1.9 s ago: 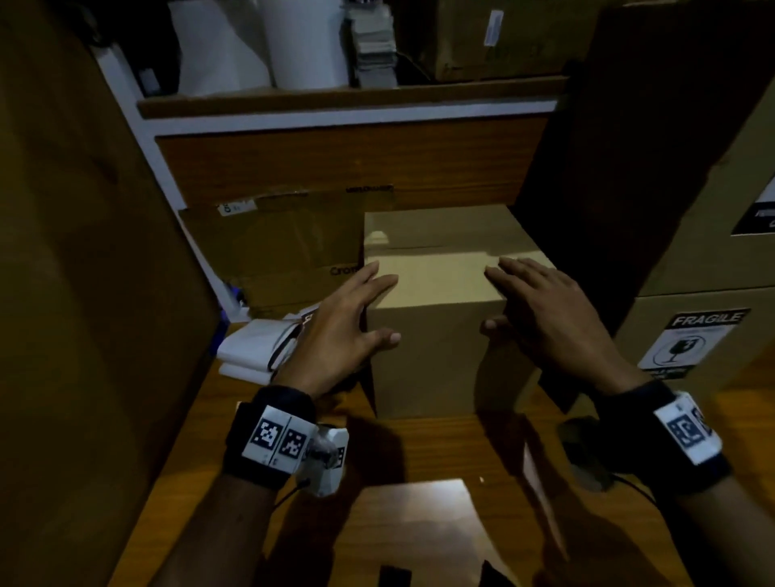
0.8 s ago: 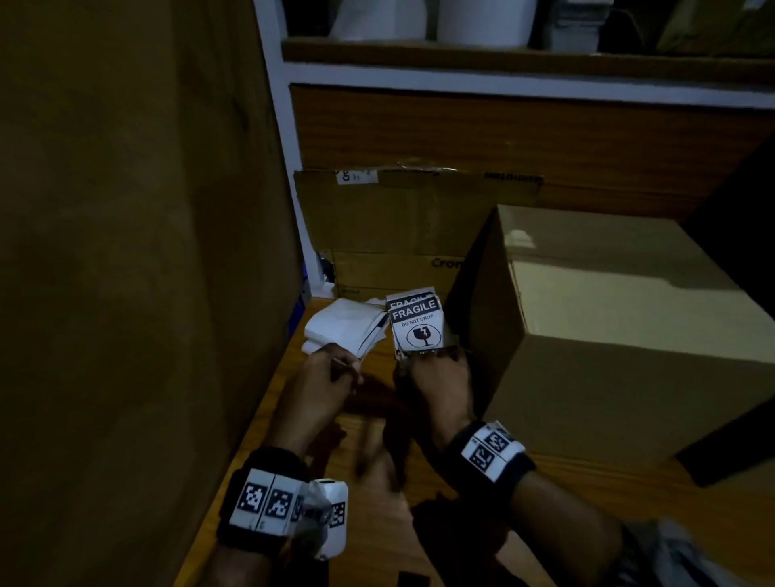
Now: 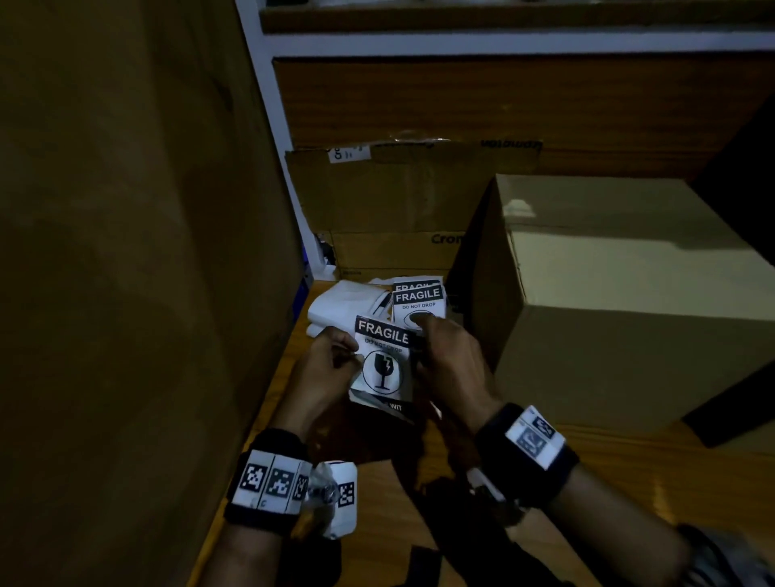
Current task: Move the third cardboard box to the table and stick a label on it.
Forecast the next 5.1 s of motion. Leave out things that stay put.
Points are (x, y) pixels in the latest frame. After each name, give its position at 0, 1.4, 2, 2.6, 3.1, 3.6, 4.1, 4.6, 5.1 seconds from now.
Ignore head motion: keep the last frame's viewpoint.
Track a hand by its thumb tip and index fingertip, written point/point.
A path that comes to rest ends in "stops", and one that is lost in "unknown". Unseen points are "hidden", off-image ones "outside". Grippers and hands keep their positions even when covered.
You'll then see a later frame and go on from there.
fragile label sticker: (384, 366) (649, 230) (688, 276) (735, 287) (660, 299) (719, 307) (772, 380) (662, 378) (602, 423)
white label backing paper: hidden hidden hidden hidden (727, 368) (605, 353) (449, 398) (426, 424) (397, 492)
left hand: (360, 358)/(357, 350) (578, 305)/(572, 258) (634, 354)/(633, 301) (673, 386)/(681, 337) (702, 383)/(696, 318) (513, 313)/(527, 303) (420, 375)/(421, 366) (401, 407)/(413, 405) (345, 448)/(358, 460)
right hand: (411, 344)/(409, 327) (691, 334)/(684, 296) (699, 387)/(674, 341) (726, 444)/(688, 359) outside/(758, 356) outside outside (774, 417)/(757, 402) (734, 478)/(698, 457)

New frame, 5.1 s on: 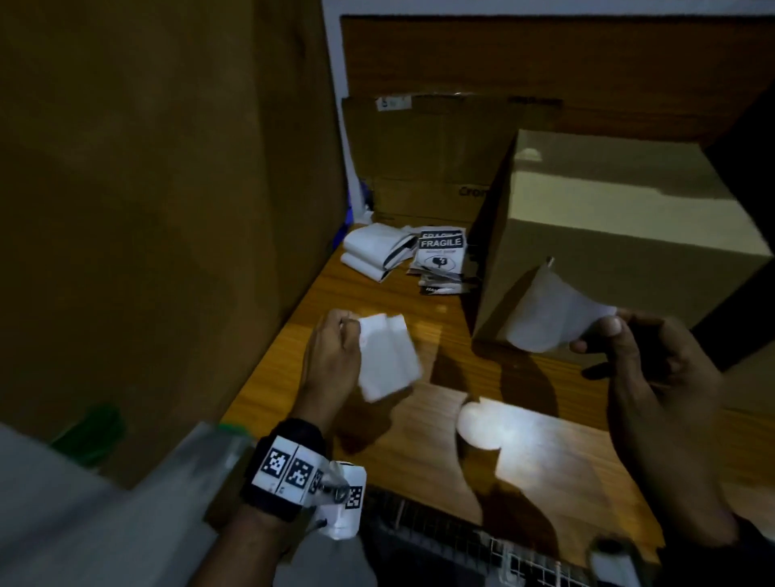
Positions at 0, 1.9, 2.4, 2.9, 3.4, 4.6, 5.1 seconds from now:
fragile label sticker: (551, 312) hidden hidden (662, 412) (621, 376) (584, 292) (591, 298)
left hand: (352, 315)/(361, 328) (257, 540)/(255, 537) (324, 503)/(328, 517) (566, 322)/(570, 322) (582, 305)/(587, 304) (567, 253)/(551, 245) (564, 241)/(556, 231)

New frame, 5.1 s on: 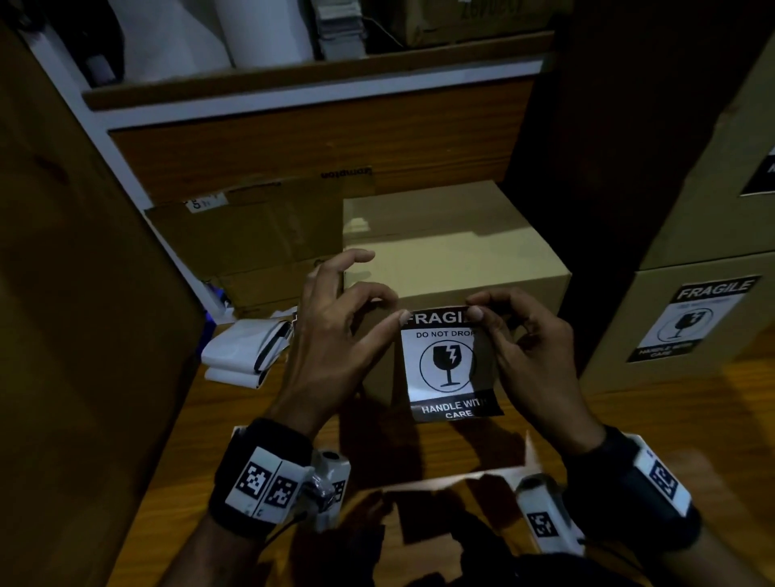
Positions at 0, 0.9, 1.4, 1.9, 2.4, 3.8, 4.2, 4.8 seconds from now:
fragile label sticker: (447, 363) (443, 371) (434, 360) (431, 359) (431, 359) (432, 361) (430, 358) (429, 350)
left hand: (402, 316)/(392, 306) (396, 332)/(390, 331) (390, 327)/(386, 327) (387, 327)/(385, 326) (387, 324)/(384, 323) (397, 326)/(381, 302) (392, 326)/(380, 300) (393, 322)/(378, 308)
right hand: (479, 314)/(475, 306) (470, 328)/(473, 318) (466, 322)/(483, 308) (465, 320)/(481, 319) (466, 320)/(482, 319) (441, 319)/(483, 278) (426, 350)/(460, 348) (413, 390)/(432, 393)

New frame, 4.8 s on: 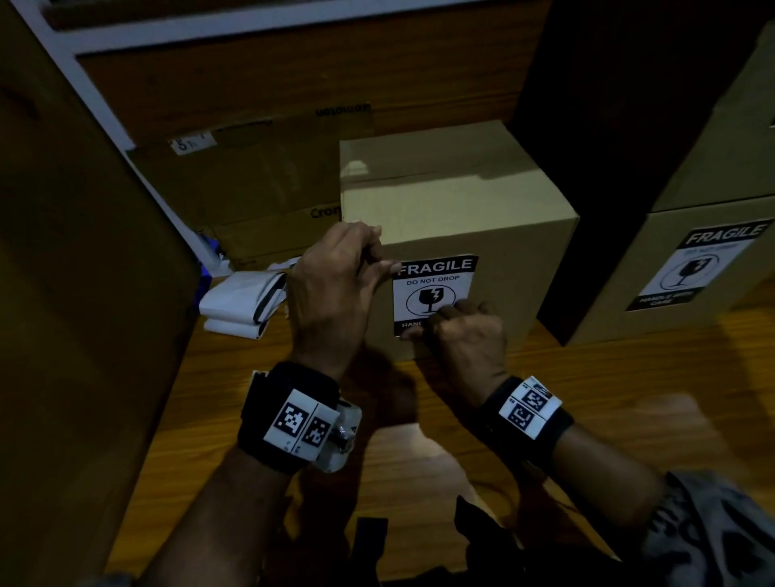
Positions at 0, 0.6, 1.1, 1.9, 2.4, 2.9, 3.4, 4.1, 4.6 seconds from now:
left hand: (395, 267)/(380, 253) (396, 269)/(381, 257) (390, 269)/(380, 257) (386, 267)/(381, 255) (384, 267)/(379, 254) (372, 263)/(375, 261) (372, 265)/(377, 261) (388, 266)/(384, 257) (392, 269)/(385, 254)
right hand: (414, 338)/(432, 341) (459, 336)/(482, 346) (461, 300)/(510, 321) (440, 293)/(485, 325) (401, 343)/(442, 363) (423, 285)/(472, 319) (471, 247)/(497, 300) (472, 258)/(507, 305) (453, 330)/(492, 347)

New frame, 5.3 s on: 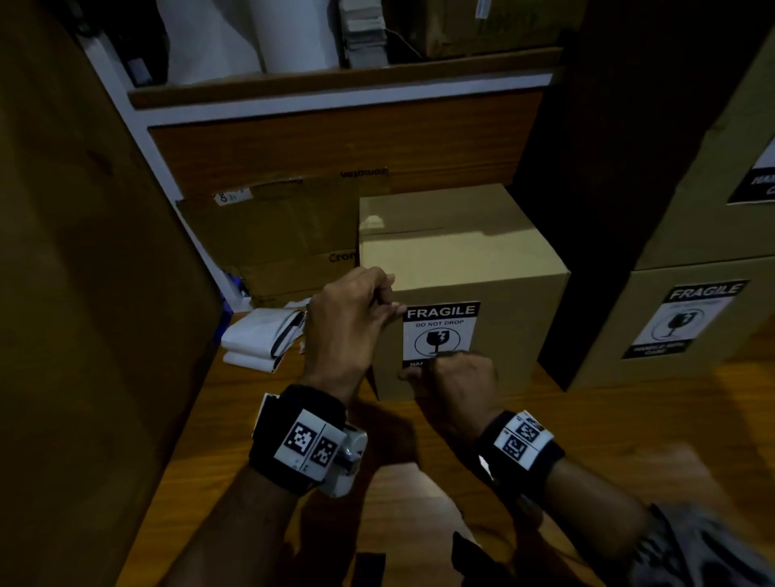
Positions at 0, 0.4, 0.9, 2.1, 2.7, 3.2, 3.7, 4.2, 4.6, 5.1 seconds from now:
left hand: (403, 311)/(393, 301) (403, 310)/(393, 301) (407, 307)/(395, 297) (386, 304)/(394, 302) (385, 303)/(391, 303) (386, 306)/(393, 304) (388, 307)/(394, 304) (386, 306)/(393, 304) (384, 305)/(390, 303) (378, 281)/(370, 262)
right hand: (405, 375)/(435, 394) (465, 302)/(501, 346) (486, 298)/(507, 342) (430, 384)/(435, 376) (410, 375)/(444, 387) (475, 367)/(510, 377) (450, 334)/(486, 352) (439, 312)/(480, 339) (450, 382)/(470, 384) (529, 277)/(551, 251)

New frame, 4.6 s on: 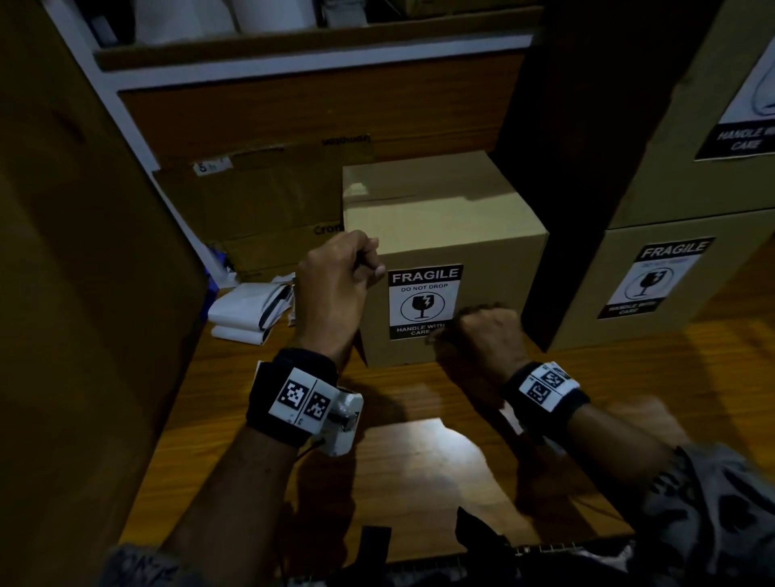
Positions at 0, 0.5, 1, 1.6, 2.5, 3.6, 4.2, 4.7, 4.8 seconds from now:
small cardboard box: (437, 255) (437, 258) (448, 272) (504, 349) (502, 367) stops
left hand: (369, 269)/(375, 266) (363, 244)/(354, 226) (373, 251)/(355, 255) (399, 233)/(374, 268) (421, 368)/(420, 343) (427, 371)/(437, 342) stops
right hand: (435, 345)/(454, 346) (509, 237)/(531, 212) (518, 233)/(525, 219) (592, 177)/(568, 206) (553, 384)/(569, 361) (538, 367)/(542, 357) (537, 360)/(552, 348) (532, 372)/(536, 357) (531, 369)/(537, 355)

